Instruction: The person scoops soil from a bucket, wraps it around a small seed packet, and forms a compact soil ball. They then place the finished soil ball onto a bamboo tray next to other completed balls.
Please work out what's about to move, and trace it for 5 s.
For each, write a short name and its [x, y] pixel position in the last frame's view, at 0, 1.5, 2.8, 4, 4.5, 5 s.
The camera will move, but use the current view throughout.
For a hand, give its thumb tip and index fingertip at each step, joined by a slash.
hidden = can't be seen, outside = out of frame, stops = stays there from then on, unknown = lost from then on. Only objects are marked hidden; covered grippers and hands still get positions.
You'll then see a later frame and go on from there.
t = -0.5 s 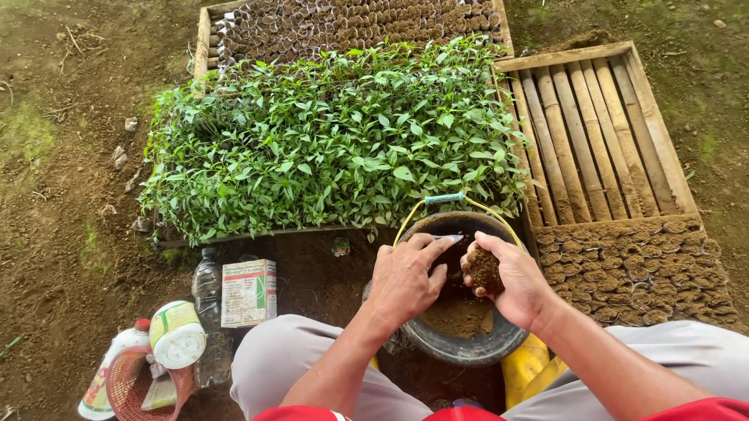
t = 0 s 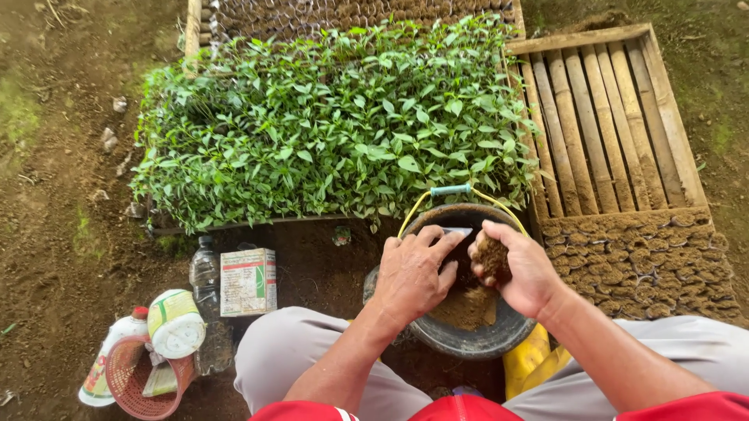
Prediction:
small plastic seedling bag: [459, 233] [470, 265] [465, 264] [460, 259] [468, 240] [460, 244]
left hand: [453, 266]/[458, 237] [456, 285]/[468, 267] [457, 286]/[466, 270] [454, 279]/[460, 260] [451, 270]/[444, 230] [470, 261]/[470, 223]
right hand: [485, 220]/[480, 241] [486, 206]/[490, 244] [483, 227]/[495, 262] [461, 270]/[463, 261] [462, 252]/[461, 236] [450, 257]/[455, 239]

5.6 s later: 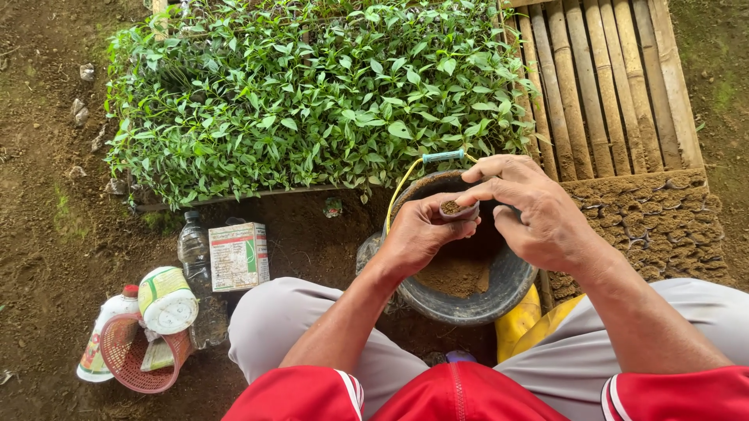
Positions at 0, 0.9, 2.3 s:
small plastic seedling bag: [456, 210] [461, 214] [459, 191]
left hand: [475, 228]/[474, 198] [480, 230]/[480, 208] [475, 214]/[475, 182]
right hand: [498, 207]/[464, 202] [502, 189]/[469, 210] [441, 267]/[440, 277]

